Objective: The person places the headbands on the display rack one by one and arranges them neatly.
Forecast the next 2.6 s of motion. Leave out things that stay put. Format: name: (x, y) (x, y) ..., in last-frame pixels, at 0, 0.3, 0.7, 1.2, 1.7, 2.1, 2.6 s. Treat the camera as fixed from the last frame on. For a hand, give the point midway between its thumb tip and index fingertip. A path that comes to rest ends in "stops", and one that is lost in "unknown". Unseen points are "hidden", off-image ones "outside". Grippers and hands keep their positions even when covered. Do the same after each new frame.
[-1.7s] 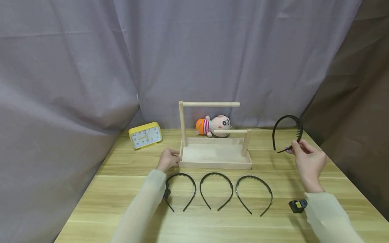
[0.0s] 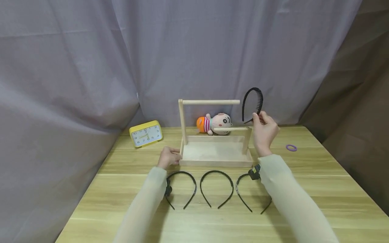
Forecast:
black toothed headband: (257, 90) (250, 89) (241, 89) (229, 91) (222, 91) (214, 93) (211, 92)
right hand: (260, 115) (256, 113) (247, 111) (236, 114) (228, 113) (223, 115) (219, 114)

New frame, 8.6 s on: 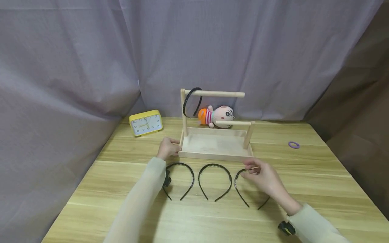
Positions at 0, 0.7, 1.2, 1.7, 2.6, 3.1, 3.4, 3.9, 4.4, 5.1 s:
black headband with rhinestones: (241, 171) (241, 171) (253, 169) (254, 173) (255, 163) (255, 153) (255, 144) (259, 136) (261, 126) (268, 114)
right hand: (249, 167) (268, 176) (274, 184) (275, 188) (272, 178) (273, 170) (274, 164) (277, 158) (279, 150) (282, 138)

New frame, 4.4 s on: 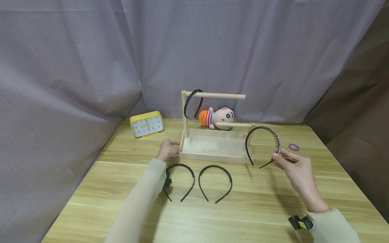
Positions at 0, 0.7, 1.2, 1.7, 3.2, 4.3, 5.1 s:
black headband with rhinestones: (265, 128) (272, 116) (277, 110) (278, 102) (277, 91) (263, 87) (248, 85)
right hand: (280, 152) (282, 140) (285, 134) (285, 127) (278, 114) (264, 109) (250, 107)

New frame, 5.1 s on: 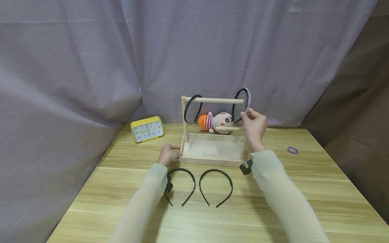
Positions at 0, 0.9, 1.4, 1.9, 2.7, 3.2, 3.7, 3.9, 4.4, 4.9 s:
black headband with rhinestones: (246, 89) (222, 93) (216, 92) (212, 93) (209, 97) stops
right hand: (249, 111) (229, 113) (221, 112) (216, 112) (210, 117) (215, 120) (217, 129) (219, 134) (221, 146) (229, 159)

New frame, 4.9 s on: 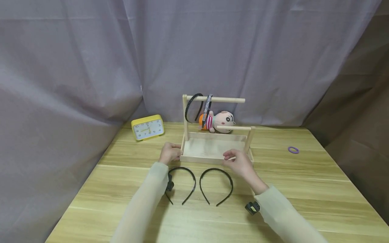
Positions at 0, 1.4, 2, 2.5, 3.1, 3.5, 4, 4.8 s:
black toothed headband: (216, 169) (217, 168) (217, 165) (217, 155) (217, 142) (218, 134) (219, 128) (218, 122)
right hand: (229, 158) (239, 180) (237, 178) (237, 171) (235, 161) (235, 154) (234, 148) (232, 142)

